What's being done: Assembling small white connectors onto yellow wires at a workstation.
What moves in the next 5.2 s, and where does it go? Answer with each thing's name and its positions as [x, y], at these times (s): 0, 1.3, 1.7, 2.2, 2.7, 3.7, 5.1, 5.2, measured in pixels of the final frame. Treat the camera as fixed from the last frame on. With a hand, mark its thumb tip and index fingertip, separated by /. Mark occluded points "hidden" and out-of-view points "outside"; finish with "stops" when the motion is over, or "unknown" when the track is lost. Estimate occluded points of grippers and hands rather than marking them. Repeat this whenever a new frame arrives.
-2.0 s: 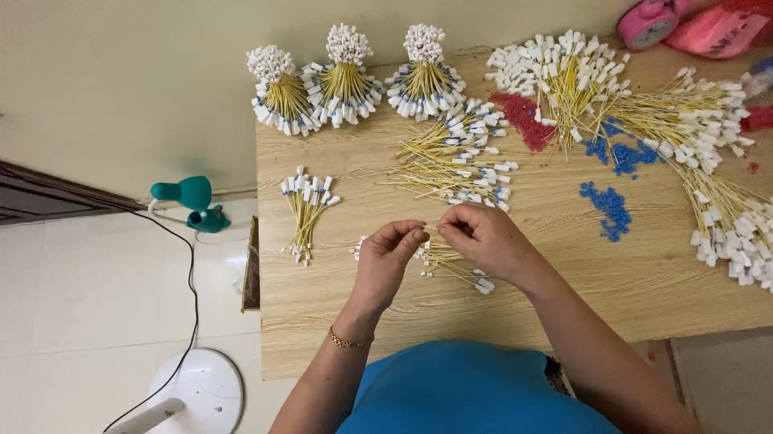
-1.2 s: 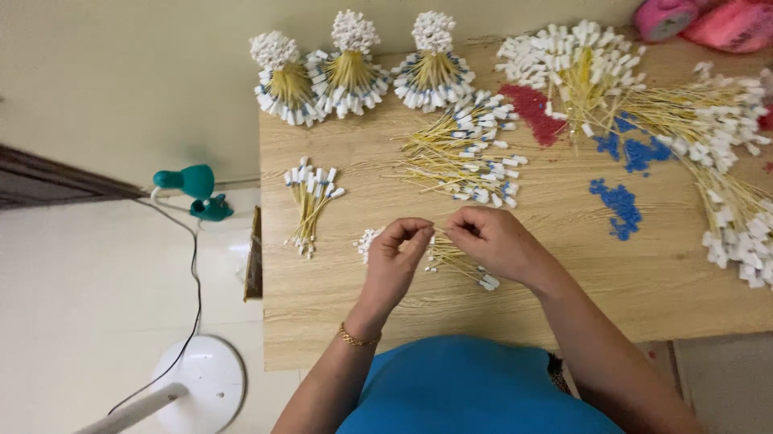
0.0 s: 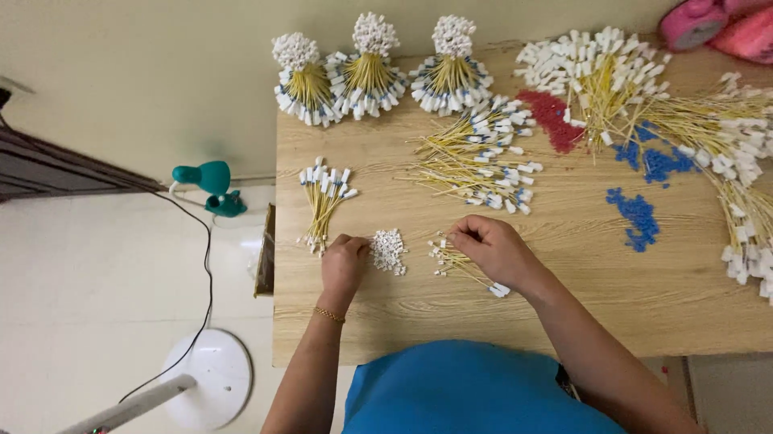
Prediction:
yellow wire with white and blue end: [471, 237] [477, 231] [477, 232] [476, 236] [467, 253] hidden hidden hidden
yellow wire with white and blue end: hidden hidden hidden hidden hidden [454, 219] [474, 229] [474, 229]
small white connector: [367, 247] [444, 228] [444, 227] [446, 229] [440, 247] hidden hidden hidden
left hand: [366, 248]/[367, 242] [428, 228]/[435, 219] [430, 230]/[436, 221] [434, 234]/[440, 227] [435, 250]/[439, 247] [441, 226]/[432, 202] [432, 233]/[440, 230] [432, 232]/[439, 231]
right hand: [452, 238]/[451, 241] [458, 233]/[462, 233] [455, 233]/[462, 232] [455, 235]/[464, 235] [461, 252]/[468, 253] [468, 224]/[472, 215] [454, 231]/[458, 231] [452, 233]/[454, 231]

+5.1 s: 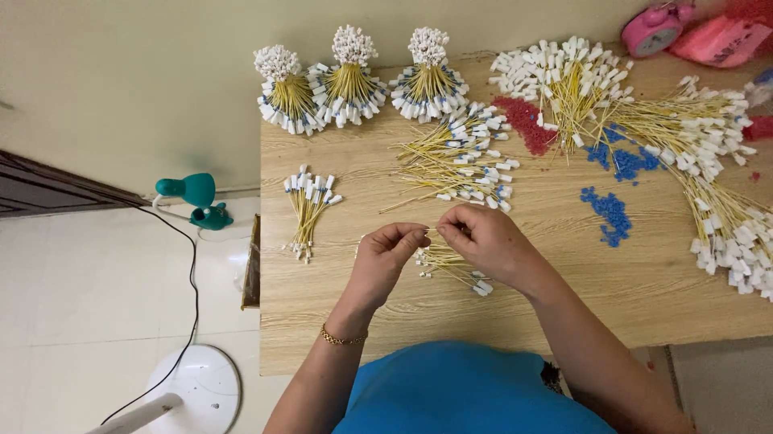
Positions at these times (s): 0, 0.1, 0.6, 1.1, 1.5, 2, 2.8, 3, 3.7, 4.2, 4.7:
yellow wire with white and blue end: [459, 229] [459, 230] [453, 243] [462, 253] [460, 254] [463, 243] [464, 241] [465, 242] [462, 244] [462, 245] [459, 259]
small white connector: hidden hidden hidden hidden [364, 259] [388, 240] [431, 242] [433, 243] [432, 244] [435, 245] [436, 258]
left hand: [420, 235]/[427, 232] [419, 234]/[426, 233] [421, 243]/[422, 244] [357, 261]/[355, 256] [364, 260]/[363, 256] [388, 241]/[386, 238] [421, 246]/[426, 237] [421, 248]/[427, 238] [423, 249]/[427, 240] [427, 250]/[432, 243] [433, 264]/[439, 264]
right hand: [440, 231]/[444, 232] [438, 233]/[440, 232] [438, 245]/[443, 246] [443, 254]/[449, 259] [441, 258]/[446, 262] [442, 246]/[443, 250] [445, 242]/[448, 247] [446, 245]/[448, 248] [443, 247]/[448, 248] [444, 250]/[448, 249] [443, 259]/[451, 261]

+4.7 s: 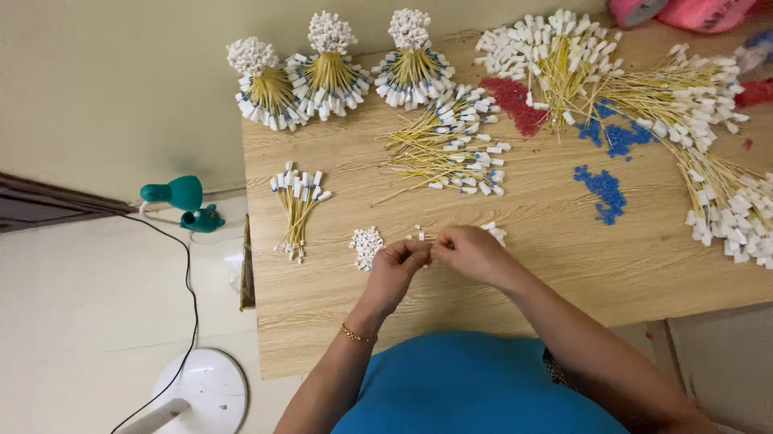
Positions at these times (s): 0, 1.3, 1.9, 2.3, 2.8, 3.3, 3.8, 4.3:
yellow wire with white and blue end: [409, 189] [415, 219] [436, 220] [446, 222] [449, 227] [450, 236] [446, 244] [449, 242]
left hand: [425, 254]/[431, 254] [422, 220]/[421, 210] [413, 228]/[411, 230] [399, 223]/[408, 221] [409, 230]/[412, 228] [414, 239]/[414, 240] [388, 248]/[388, 240] [359, 245]/[354, 242]
right hand: [434, 249]/[443, 250] [435, 220]/[442, 212] [443, 228]/[445, 213] [431, 228]/[432, 223] [431, 232]/[433, 229] [435, 243]/[434, 237] [428, 249]/[431, 248] [428, 244]/[432, 246]

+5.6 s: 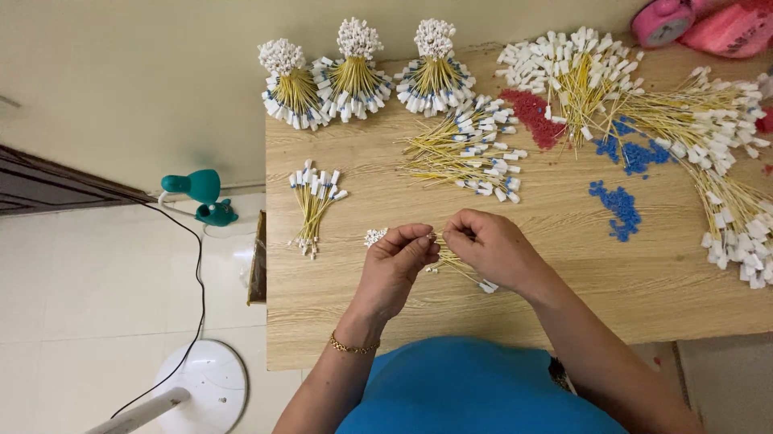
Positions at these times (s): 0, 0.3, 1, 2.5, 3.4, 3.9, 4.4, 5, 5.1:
yellow wire with white and blue end: [466, 235] [467, 236] [466, 240] [441, 261] hidden hidden hidden hidden hidden
yellow wire with white and blue end: hidden hidden hidden [453, 192] [461, 217] [459, 232] [459, 232] [452, 241] [447, 246]
small white connector: [431, 235] [432, 236] [437, 241] [406, 261] hidden hidden hidden hidden hidden
left hand: [422, 242]/[427, 231] [422, 242]/[426, 230] [426, 245]/[430, 234] [417, 262]/[419, 256] [420, 231]/[422, 238] [424, 238]/[428, 237] [419, 235]/[425, 232] [417, 244]/[418, 244] [413, 246]/[416, 248]
right hand: [448, 236]/[449, 239] [448, 237]/[450, 239] [446, 241]/[451, 239] [475, 205]/[478, 201] [510, 208]/[510, 201] [436, 235]/[437, 230] [436, 233]/[436, 234] [432, 243]/[435, 241] [429, 249]/[432, 246]

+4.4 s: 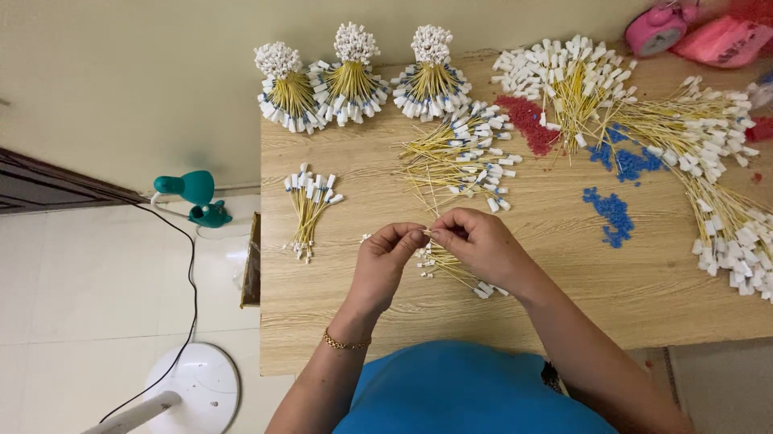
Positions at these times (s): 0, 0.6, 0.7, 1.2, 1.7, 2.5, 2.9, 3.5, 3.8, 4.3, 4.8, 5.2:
yellow wire with white and blue end: [458, 233] [451, 241] [446, 247] [457, 255] [458, 257] [467, 240] [467, 241] [465, 246] [457, 270] hidden hidden hidden
yellow wire with white and blue end: hidden hidden hidden hidden hidden hidden hidden hidden [439, 212] [445, 217] [445, 238] [465, 225]
small white connector: hidden hidden hidden hidden [365, 250] [430, 237] [433, 240] [440, 244] [427, 256] hidden hidden hidden
left hand: [418, 236]/[424, 232] [416, 244]/[417, 244] [412, 247]/[414, 248] [359, 248]/[354, 244] [365, 252]/[362, 248] [421, 242]/[427, 234] [424, 243]/[430, 236] [431, 246]/[437, 240] [425, 261]/[429, 258] [419, 269]/[420, 259] [458, 241]/[457, 236] [427, 241]/[430, 245]
right hand: [435, 234]/[435, 234] [431, 244]/[434, 241] [428, 249]/[431, 247] [441, 256]/[445, 258] [441, 257]/[444, 260] [447, 240]/[451, 243] [446, 241]/[450, 242] [447, 243]/[450, 245] [460, 246]/[467, 248] [462, 236]/[469, 233] [473, 244]/[475, 230] [498, 231]/[500, 207]

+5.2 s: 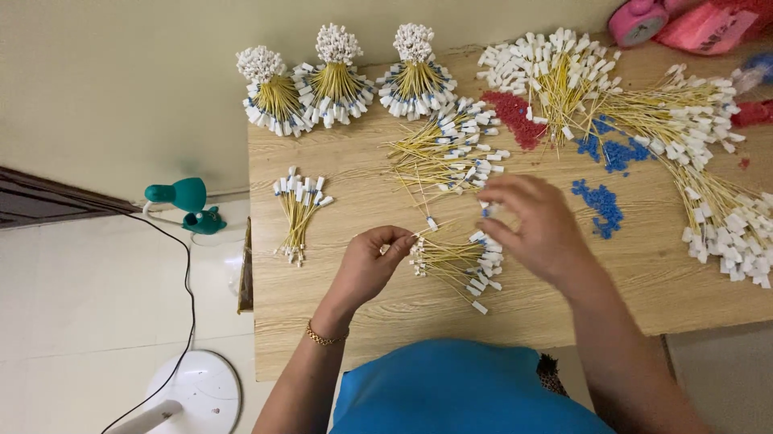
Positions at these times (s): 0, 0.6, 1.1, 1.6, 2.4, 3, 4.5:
yellow wire with white and blue end: [448, 223] [449, 230] [450, 235] [445, 267] [451, 236] stops
small white connector: hidden hidden hidden hidden [363, 228] [414, 236] [417, 234]
left hand: [411, 241]/[415, 244] [400, 234]/[410, 230] [410, 240]/[413, 240] [389, 266]/[389, 262] [362, 233]/[363, 226] [403, 238]/[412, 228] [404, 237]/[409, 228]
right hand: [478, 228]/[480, 203] [432, 236]/[434, 230] [429, 239]/[432, 234] [431, 273]/[432, 269] [430, 240]/[435, 245] stops

